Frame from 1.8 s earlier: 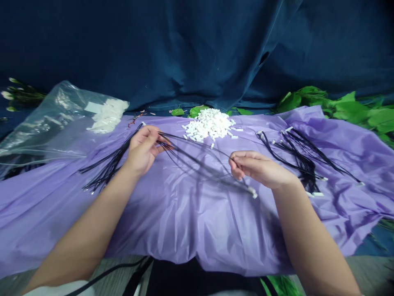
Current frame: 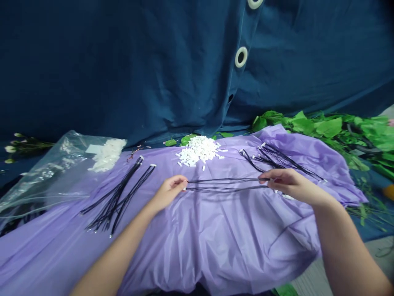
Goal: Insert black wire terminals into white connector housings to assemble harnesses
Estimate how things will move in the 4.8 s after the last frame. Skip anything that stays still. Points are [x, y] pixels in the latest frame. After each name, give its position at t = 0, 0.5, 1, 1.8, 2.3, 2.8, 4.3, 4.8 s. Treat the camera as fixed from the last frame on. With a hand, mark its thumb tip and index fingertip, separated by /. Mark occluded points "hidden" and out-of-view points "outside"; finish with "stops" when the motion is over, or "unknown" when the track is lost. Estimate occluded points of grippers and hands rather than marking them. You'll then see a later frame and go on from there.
black wire harness with white connectors at both ends: [225, 184] [291, 164] [285, 163] stops
black wire bundle with white connector: [129, 197] [129, 197] [116, 201] [161, 197] [180, 170] [194, 178] [205, 192] [205, 193]
left hand: [188, 183]/[188, 182] [178, 182]/[179, 176] [147, 177]/[147, 178] [183, 184]/[180, 173] [171, 174]/[179, 175] [179, 181]/[176, 184] [181, 187]/[183, 184] [184, 191]/[185, 184]
right hand: [265, 184]/[258, 180] [313, 174]/[313, 165] unknown

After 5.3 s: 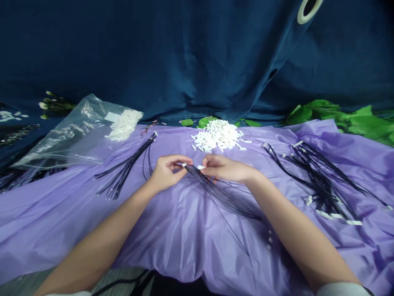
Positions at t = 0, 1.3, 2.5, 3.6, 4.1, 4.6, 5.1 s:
black wire bundle with white connector: [225, 198] [224, 210] [222, 212] [226, 214] [227, 217] [223, 214] [224, 215]
small white connector housing: [201, 167] [195, 170] [193, 170] hidden [207, 158] stops
left hand: [188, 170]/[191, 161] [194, 176]/[195, 176] [197, 165]/[197, 177] [187, 149]/[193, 159] [208, 154]/[213, 165] [205, 152]/[208, 166] [205, 153]/[208, 166]
right hand: [200, 171]/[205, 169] [196, 174]/[199, 171] [192, 175]/[192, 169] [203, 185]/[206, 190] [207, 177]/[208, 182] [206, 182]/[208, 183] [207, 179]/[211, 185]

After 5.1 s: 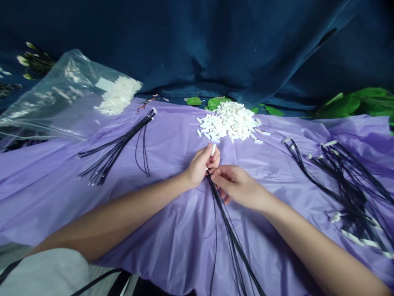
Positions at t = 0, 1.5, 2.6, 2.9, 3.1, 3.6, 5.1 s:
small white connector housing: [214, 150] [214, 151] [217, 154] [218, 155] [218, 155] [218, 155] [220, 158]
left hand: [212, 143]/[214, 160] [214, 148]/[212, 159] [219, 152]/[217, 164] [219, 152]/[216, 165] [219, 153]/[217, 165] [219, 151]/[216, 164] [220, 157]/[215, 167]
right hand: [211, 177]/[214, 184] [279, 125]/[266, 137] [230, 158]/[229, 157] [231, 159]/[230, 158] [231, 160]/[231, 159] [232, 153]/[229, 157] [229, 163]/[230, 164]

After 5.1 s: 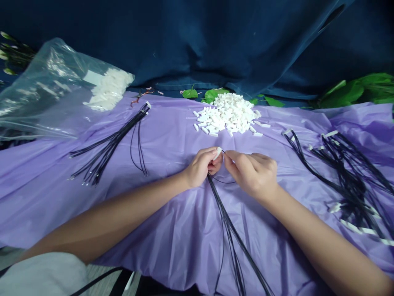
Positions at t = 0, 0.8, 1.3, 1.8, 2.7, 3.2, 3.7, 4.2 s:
small white connector housing: [218, 153] [214, 147] [214, 146] [214, 146] [215, 147] [214, 146] [216, 149] [216, 150]
right hand: [228, 158]/[229, 158] [229, 154]/[230, 144] [217, 188]/[213, 188] [219, 187]/[215, 187] [228, 179]/[222, 178] [326, 107]/[307, 114] [265, 134]/[265, 131] [234, 154]/[231, 151]

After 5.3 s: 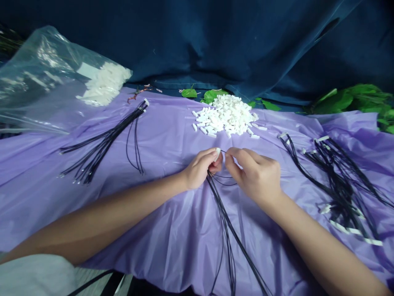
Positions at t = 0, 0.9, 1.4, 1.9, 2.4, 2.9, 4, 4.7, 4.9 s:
black wire bundle with white connector: [226, 220] [228, 222] [225, 218] [225, 213] [227, 209] stops
small white connector housing: [217, 154] [219, 152] [211, 147] [210, 145] [209, 143] [210, 145] [213, 149] stops
left hand: [220, 152]/[215, 164] [222, 152]/[217, 165] [212, 146]/[210, 157] [211, 143]/[209, 154] [210, 142]/[208, 152] [211, 142]/[209, 153] [213, 147]/[210, 159] stops
right hand: [230, 157]/[229, 155] [229, 156]/[229, 155] [229, 153]/[230, 144] [223, 173]/[219, 173] [223, 167]/[217, 165] [220, 181]/[216, 182] [230, 171]/[228, 170] [290, 119]/[283, 131] [308, 121]/[307, 118]

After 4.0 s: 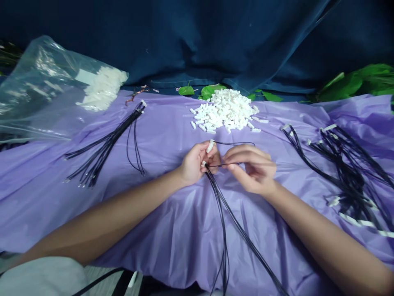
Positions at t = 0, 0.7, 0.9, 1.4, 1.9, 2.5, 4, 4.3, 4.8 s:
right hand: [228, 168]/[226, 167] [287, 109]/[280, 123] [306, 110]/[304, 107] [239, 149]/[241, 147] [240, 148]/[243, 151] [230, 151]/[232, 152] [230, 156]/[226, 151] [229, 155]/[227, 148] [229, 153]/[229, 152]

